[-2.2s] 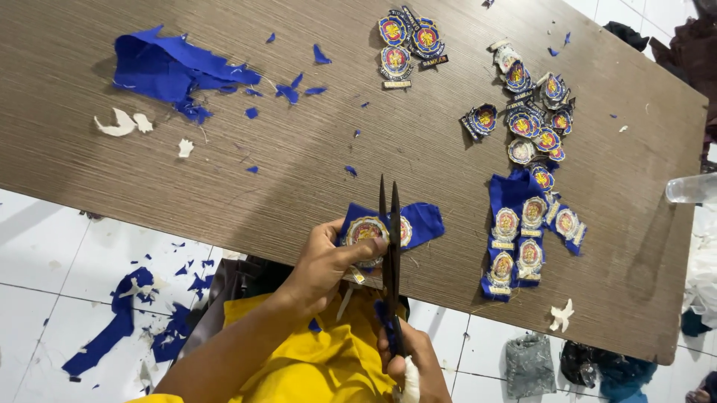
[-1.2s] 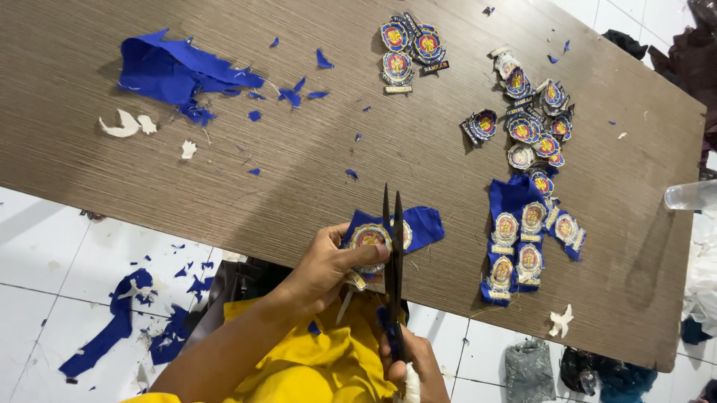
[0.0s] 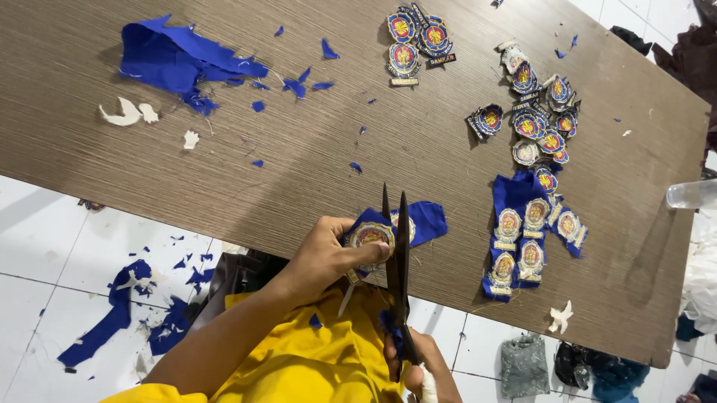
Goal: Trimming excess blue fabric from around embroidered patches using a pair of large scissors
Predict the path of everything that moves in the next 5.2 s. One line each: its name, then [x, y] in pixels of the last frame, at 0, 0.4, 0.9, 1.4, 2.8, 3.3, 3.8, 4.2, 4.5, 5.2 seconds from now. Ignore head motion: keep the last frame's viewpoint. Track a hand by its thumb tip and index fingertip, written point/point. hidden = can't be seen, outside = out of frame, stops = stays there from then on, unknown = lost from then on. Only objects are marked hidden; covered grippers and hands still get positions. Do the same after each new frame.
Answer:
right hand: [417, 359]/[384, 359] [418, 360]/[388, 357] [416, 363]/[395, 358] [423, 364]/[393, 356] [413, 361]/[392, 352] [419, 361]/[391, 353] [421, 362]/[392, 357] [423, 362]/[395, 355] [426, 367]/[402, 357] [434, 367]/[405, 358]

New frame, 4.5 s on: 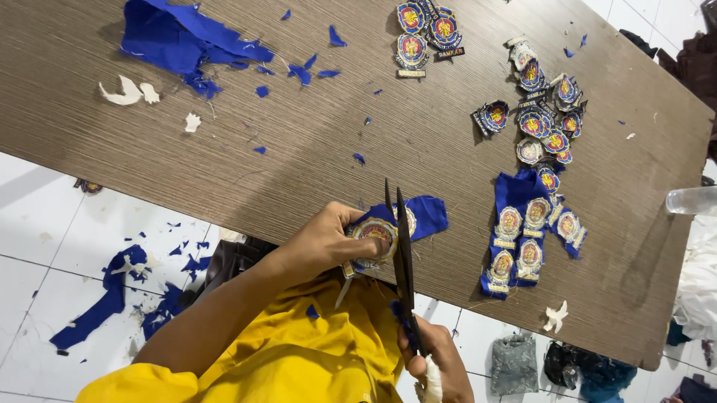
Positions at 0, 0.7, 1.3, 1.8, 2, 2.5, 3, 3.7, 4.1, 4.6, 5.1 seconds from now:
large black scissors: [403, 276] [406, 276] [400, 267] [399, 266] [398, 264] [399, 259] [412, 258] [416, 269] [414, 274] [424, 275] [416, 290]
embroidered patch on blue fabric: [373, 237] [372, 235] [371, 236] [369, 234] [370, 234] [379, 237] [382, 237] [370, 225] [366, 221] [372, 228] [380, 237]
left hand: [386, 245]/[380, 253] [391, 234]/[388, 241] [389, 232]/[371, 247] [387, 230]/[364, 245] [389, 228]/[378, 245] [394, 229]/[389, 238] [399, 243]/[397, 234] [387, 219]/[377, 220] [381, 219]/[377, 211] [388, 229]/[384, 228] [399, 247]/[368, 213]
right hand: [424, 358]/[399, 349] [432, 359]/[402, 350] [426, 350]/[393, 340] [423, 345]/[395, 339] [419, 345]/[392, 337] [401, 344]/[388, 330] [412, 336]/[391, 326] [382, 329]/[415, 334] [384, 324]/[420, 329] [435, 354]/[401, 341] [442, 362]/[413, 372]

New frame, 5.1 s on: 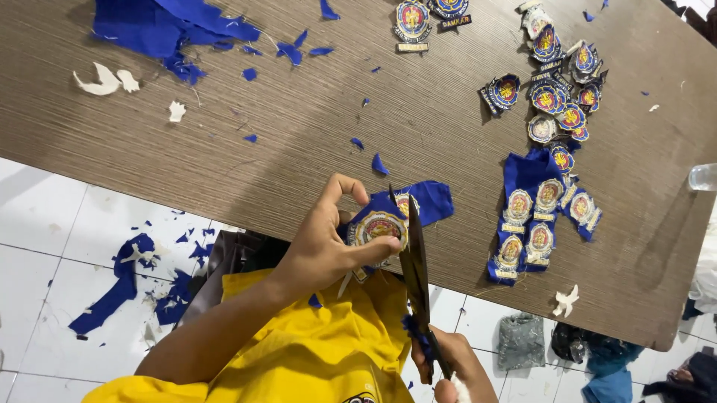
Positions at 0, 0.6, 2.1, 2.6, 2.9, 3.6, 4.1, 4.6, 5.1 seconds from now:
large black scissors: [417, 285] [413, 282] [407, 273] [405, 269] [405, 264] [405, 269] [406, 256] [461, 249] [441, 242]
embroidered patch on blue fabric: [376, 233] [377, 231] [373, 231] [373, 228] [375, 227] [376, 230] [376, 226] [377, 233] [378, 258]
left hand: [397, 244]/[364, 207] [395, 240]/[359, 207] [393, 237]/[345, 213] [391, 233]/[342, 213] [391, 231]/[344, 214] [393, 236]/[345, 215] [390, 225]/[350, 212] [391, 239]/[357, 218] [391, 260]/[378, 221]
right hand: [443, 365]/[415, 368] [437, 369]/[413, 362] [424, 364]/[396, 347] [417, 364]/[393, 337] [400, 355]/[394, 335] [418, 363]/[391, 345] [380, 342]/[396, 325] [426, 328]/[406, 307] [417, 316]/[400, 302]

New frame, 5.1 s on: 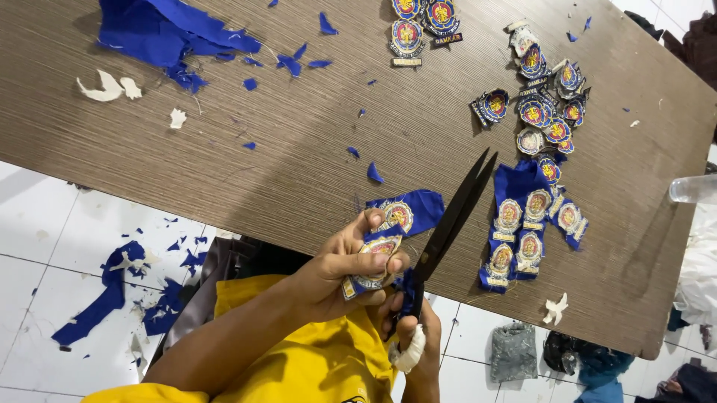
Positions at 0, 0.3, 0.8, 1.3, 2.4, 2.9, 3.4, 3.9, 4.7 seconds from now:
large black scissors: [435, 247] [432, 247] [441, 245] [508, 235] [535, 246] [529, 242] [518, 238] [417, 295] [396, 294]
embroidered patch on blue fabric: [374, 261] [377, 245] [382, 258] [389, 266] [401, 277] [403, 270] [377, 252] [373, 236] [364, 228]
left hand: [387, 262]/[375, 225] [393, 251]/[396, 223] [400, 258]/[403, 251] [404, 269]/[409, 263] [396, 254]/[396, 259] [406, 277]/[401, 265] [393, 268]/[388, 254] [380, 253]/[375, 238] [376, 247]/[372, 232]
right hand: [412, 320]/[394, 307] [409, 320]/[392, 307] [410, 319]/[400, 305] [416, 274]/[433, 277] [422, 270]/[442, 278] [425, 263]/[441, 274] [445, 286]/[439, 279] [434, 372]/[396, 360] [423, 369]/[396, 368]

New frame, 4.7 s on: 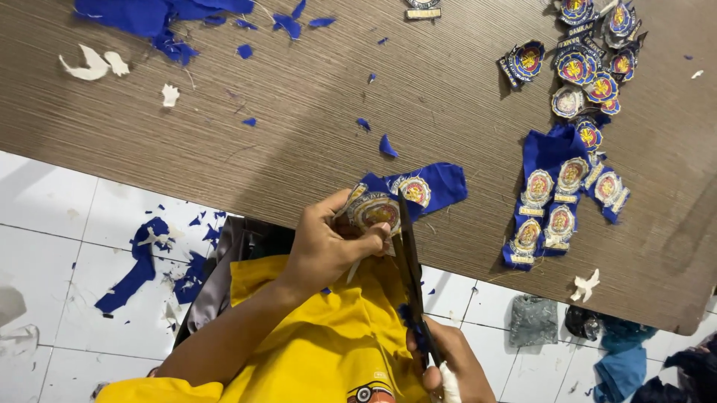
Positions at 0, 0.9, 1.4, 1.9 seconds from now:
large black scissors: [411, 280] [409, 269] stops
left hand: [389, 232]/[384, 215] [391, 229]/[382, 219] [387, 231]/[379, 214] [396, 234]/[393, 231]
right hand: [440, 365]/[412, 354] [436, 363]/[403, 344] [429, 359]/[404, 345] [432, 361]/[395, 336]

